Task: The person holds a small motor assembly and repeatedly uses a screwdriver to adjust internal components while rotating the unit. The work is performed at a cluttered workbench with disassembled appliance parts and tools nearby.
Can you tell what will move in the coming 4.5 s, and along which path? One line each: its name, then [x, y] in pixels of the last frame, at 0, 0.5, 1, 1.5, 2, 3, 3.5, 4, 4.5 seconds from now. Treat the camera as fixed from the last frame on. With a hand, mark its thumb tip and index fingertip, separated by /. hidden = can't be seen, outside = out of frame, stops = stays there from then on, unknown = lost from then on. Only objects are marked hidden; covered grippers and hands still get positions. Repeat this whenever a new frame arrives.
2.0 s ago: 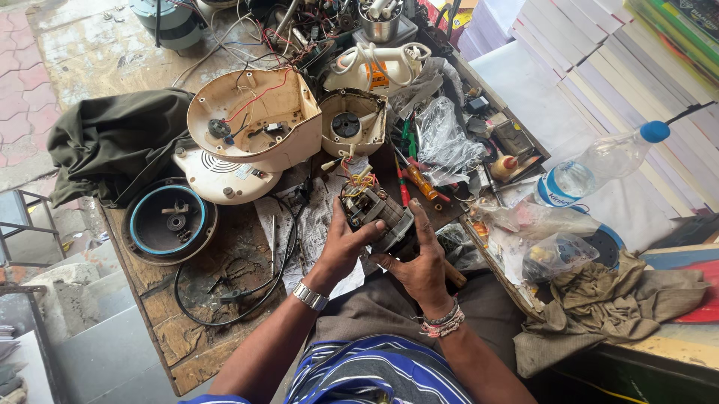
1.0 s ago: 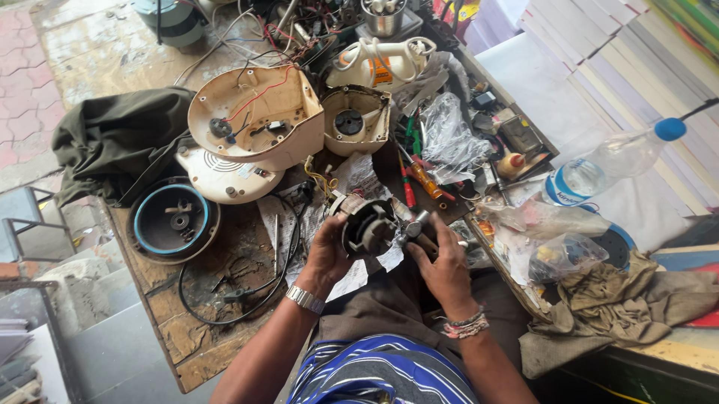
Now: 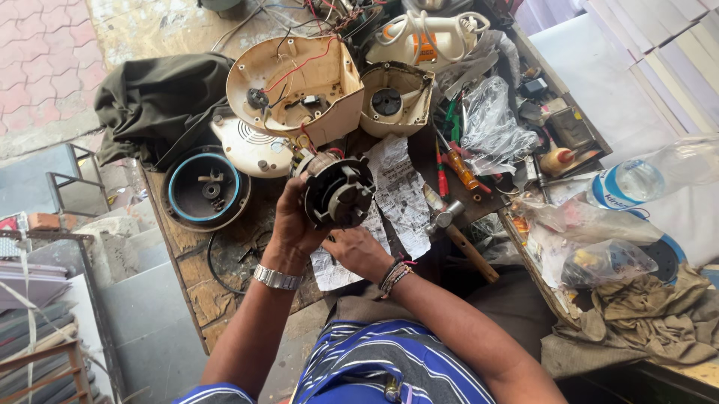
small electric motor assembly: [336, 189] [361, 208] [380, 239] [370, 202] [397, 204] [394, 207] stops
long thin metal bolt: hidden hidden hidden [428, 198] [424, 227] [412, 213] [409, 215] hidden hidden
left hand: [304, 179]/[328, 164] [334, 195]/[360, 186] [363, 230]/[377, 217] [360, 216]/[346, 163] [385, 189]/[389, 189] [387, 197]/[372, 184] [379, 192]/[388, 195] [371, 185]/[386, 191] [371, 188]/[384, 192]
right hand: [335, 244]/[332, 245] [352, 262]/[356, 266] [407, 196]/[411, 195] [433, 200]/[436, 195] [435, 233]/[439, 227] [420, 215]/[425, 214] [405, 224]/[415, 215] [384, 231]/[428, 189] [380, 230]/[426, 191]

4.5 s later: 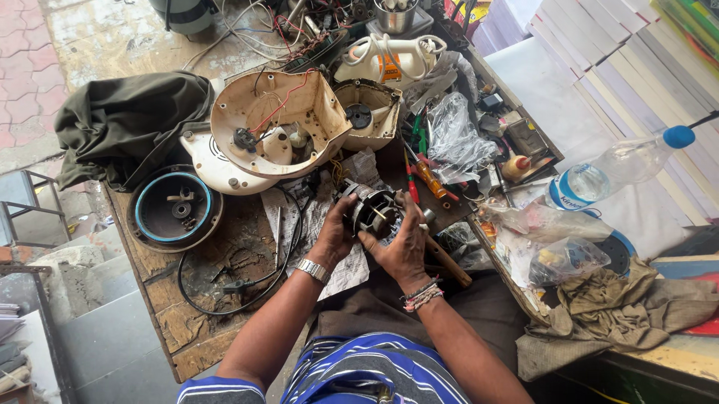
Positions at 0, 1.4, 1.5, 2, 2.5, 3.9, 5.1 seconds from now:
left hand: [353, 196]/[365, 199] [350, 198]/[364, 201] [351, 198]/[364, 200] [353, 197]/[363, 198] [356, 198]/[364, 201] [357, 199]/[364, 202] [335, 191]/[353, 191]
right hand: [363, 237]/[405, 196] [364, 237]/[395, 202] [363, 238]/[397, 203] [362, 239]/[401, 203] [362, 237]/[399, 203] [372, 215]/[390, 214] [341, 233]/[371, 186]

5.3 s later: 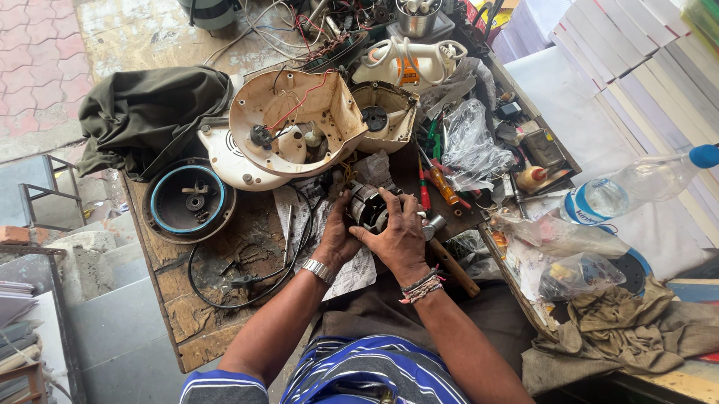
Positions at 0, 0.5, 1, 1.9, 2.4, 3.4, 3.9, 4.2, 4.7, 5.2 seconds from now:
small electric motor assembly: [371, 208] [378, 207] [377, 210] stops
long orange-handled screwdriver: [437, 180] [437, 180] [437, 180] [437, 180] [437, 180] [437, 180] [437, 180] [438, 177] [487, 212] [456, 277]
left hand: [345, 191]/[363, 192] [355, 196]/[370, 199] [369, 203]/[356, 199] [370, 197]/[367, 198] [366, 193]/[372, 199] [363, 190]/[376, 195] [368, 190]/[377, 195] [368, 194]/[374, 198] [368, 191]/[376, 195] [367, 197]/[374, 201]
right hand: [351, 234]/[383, 189] [371, 234]/[399, 189] [372, 233]/[392, 193] [368, 235]/[390, 191] [381, 215]/[388, 188] [382, 207]/[384, 186] [391, 207]/[394, 187] [439, 200]/[455, 179] [522, 242]/[520, 228] [473, 305]/[478, 287]

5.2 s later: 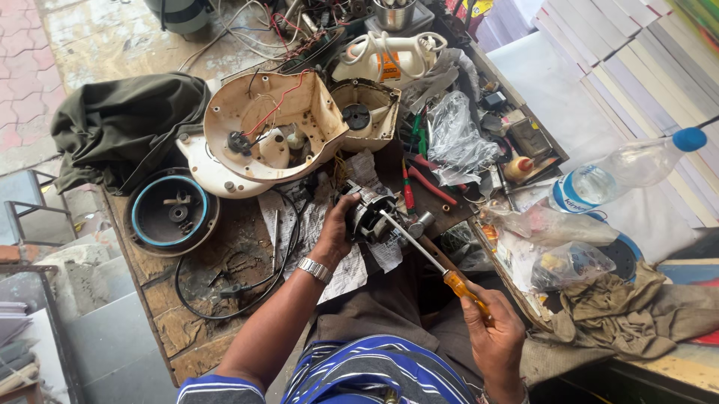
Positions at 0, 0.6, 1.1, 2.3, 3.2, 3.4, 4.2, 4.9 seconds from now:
long orange-handled screwdriver: [447, 274] [443, 274] [440, 264] [442, 253] [442, 252] [442, 254] [422, 290] [426, 290]
left hand: [356, 197]/[364, 201] [356, 197]/[364, 202] [352, 193]/[362, 201] [345, 190]/[361, 196] [343, 189]/[361, 194] [342, 189]/[359, 193] [352, 193]/[355, 204] [356, 195]/[345, 187]
right hand: [464, 301]/[469, 283] [461, 298]/[466, 282] [469, 288]/[477, 274] [463, 276]/[474, 261] [466, 269]/[483, 252] [464, 267]/[484, 245] [447, 301]/[432, 295] [434, 300]/[434, 294]

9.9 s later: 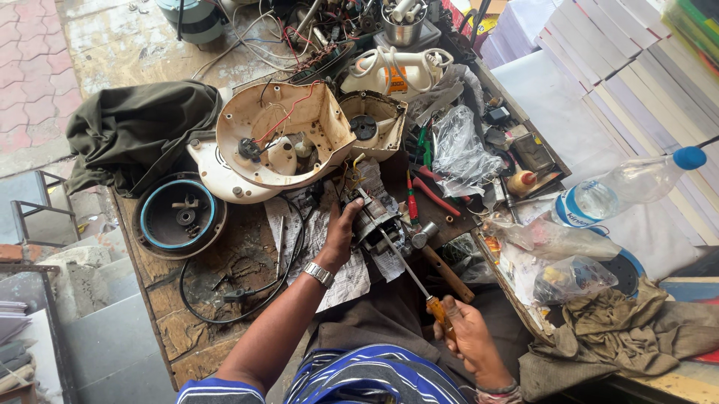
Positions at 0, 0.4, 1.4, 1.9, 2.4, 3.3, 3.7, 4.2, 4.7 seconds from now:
left hand: [360, 203]/[348, 194] [360, 203]/[349, 194] [360, 203]/[346, 194] [360, 201]/[348, 193] [360, 202]/[349, 194] [358, 199]/[346, 192] [357, 199]/[347, 192] [358, 199]/[334, 199] [359, 199]/[347, 193]
right hand: [446, 298]/[432, 308] [440, 303]/[424, 309] [440, 311]/[452, 304] [441, 300]/[446, 301] [436, 302]/[424, 306] [443, 299]/[429, 301] [443, 297]/[424, 305] [435, 296]/[423, 300] [432, 305]/[440, 293]

